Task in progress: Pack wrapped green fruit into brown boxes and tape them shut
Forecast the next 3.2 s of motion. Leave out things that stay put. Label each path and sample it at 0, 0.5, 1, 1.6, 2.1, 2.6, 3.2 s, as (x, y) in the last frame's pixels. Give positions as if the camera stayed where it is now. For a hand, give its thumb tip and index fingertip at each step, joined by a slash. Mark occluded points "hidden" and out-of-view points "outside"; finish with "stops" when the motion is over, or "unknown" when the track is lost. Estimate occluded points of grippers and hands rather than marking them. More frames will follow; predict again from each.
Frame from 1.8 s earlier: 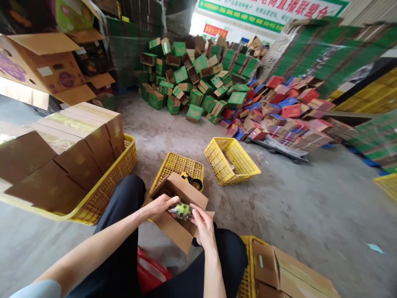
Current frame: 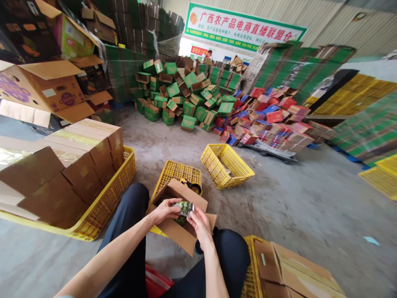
wrapped green fruit: (184, 208) (183, 212) (186, 208) (188, 209) (211, 213) (213, 224) (205, 233)
left hand: (182, 209)/(183, 200) (184, 218)/(185, 205) (183, 211)/(183, 205) (183, 224)/(185, 197) (183, 216)/(189, 208) unknown
right hand: (191, 211)/(192, 205) (193, 208)/(191, 207) (196, 209)/(194, 208) (192, 211)/(195, 204) (217, 212)/(218, 212) (223, 208)/(219, 214) (201, 208)/(197, 208)

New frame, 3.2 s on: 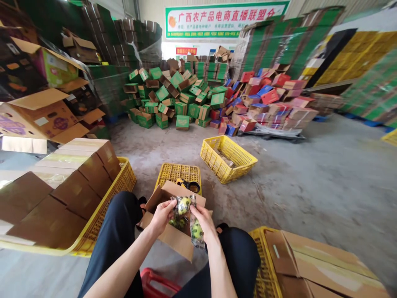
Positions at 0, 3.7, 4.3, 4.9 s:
wrapped green fruit: (197, 232) (196, 240) (195, 239) (193, 237)
wrapped green fruit: (183, 204) (188, 223) (188, 221) (184, 222)
wrapped green fruit: hidden (180, 207) (180, 206) (172, 202)
left hand: (177, 200)/(176, 207) (178, 207)/(180, 201) (172, 200)/(176, 203) (171, 201)/(164, 188)

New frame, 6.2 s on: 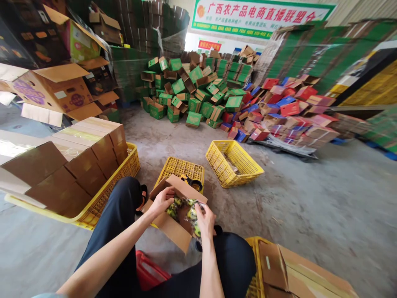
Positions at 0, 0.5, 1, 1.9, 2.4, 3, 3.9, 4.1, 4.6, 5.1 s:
wrapped green fruit: hidden hidden hidden (172, 193) (184, 205) (183, 203) (187, 204) stops
left hand: (175, 201)/(176, 189) (180, 224)/(180, 222) unknown
right hand: (196, 203)/(196, 202) (195, 201)/(194, 200) (183, 219)/(182, 212) (182, 205)/(178, 201) (192, 201)/(190, 202) (195, 201)/(193, 198) (197, 201)/(194, 202) (199, 201)/(196, 202) stops

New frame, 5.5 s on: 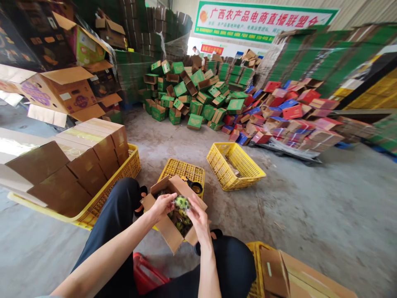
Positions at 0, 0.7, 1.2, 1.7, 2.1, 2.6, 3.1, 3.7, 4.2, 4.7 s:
wrapped green fruit: (182, 203) (184, 222) hidden hidden hidden hidden hidden hidden hidden hidden
wrapped green fruit: hidden hidden hidden (179, 207) (182, 208) (186, 209) (185, 205) (182, 204) (183, 222) (184, 217)
left hand: (178, 192)/(174, 198) (173, 202)/(174, 199) (172, 206)/(171, 204) (176, 198)/(172, 203) (180, 211)/(181, 200) (182, 215)/(184, 201) (180, 206)/(178, 193) (178, 198)/(176, 203) (176, 198)/(177, 194) (178, 205)/(176, 205)
right hand: (189, 208)/(189, 198) (192, 215)/(188, 207) (192, 212)/(188, 200) (188, 204)/(186, 203) (191, 206)/(189, 204) (197, 204)/(195, 205) (193, 205)/(190, 199) (189, 204)/(187, 201) (192, 210)/(195, 207) (183, 217)/(189, 210)

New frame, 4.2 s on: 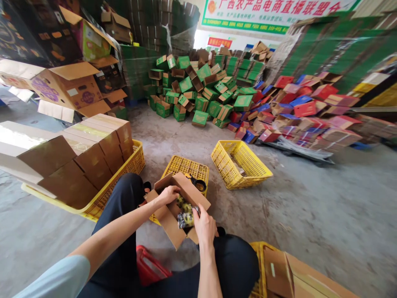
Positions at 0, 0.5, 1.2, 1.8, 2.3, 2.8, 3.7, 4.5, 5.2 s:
left hand: (180, 195)/(181, 191) (181, 202)/(180, 202) (182, 202)/(179, 203) (182, 199)/(178, 202) (180, 195)/(177, 199) (179, 195)/(176, 199) (177, 192)/(176, 184) unknown
right hand: (196, 208)/(198, 205) (186, 215)/(193, 208) (197, 204)/(193, 202) (200, 202)/(197, 203) (200, 203)/(199, 201) (198, 206)/(197, 206) (193, 205)/(195, 204) (188, 206)/(186, 208) (194, 203)/(192, 200)

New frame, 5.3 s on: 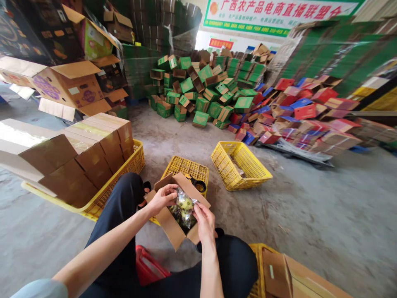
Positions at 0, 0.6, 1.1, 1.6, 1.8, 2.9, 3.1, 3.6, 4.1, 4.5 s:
left hand: (179, 194)/(179, 187) (181, 193)/(180, 196) (184, 200)/(184, 199) (183, 211)/(184, 191) (183, 205)/(184, 197) (179, 197)/(179, 201) (180, 197)/(181, 198) (182, 203)/(180, 194) (181, 204)/(180, 191) (168, 189)/(168, 183)
right hand: (195, 205)/(193, 202) (197, 204)/(197, 204) (197, 209)/(196, 209) (194, 205)/(193, 200) (194, 207)/(194, 200) (203, 203)/(202, 203) (203, 205)/(203, 204) (203, 208)/(200, 202) (194, 207)/(201, 194) (197, 205)/(200, 199)

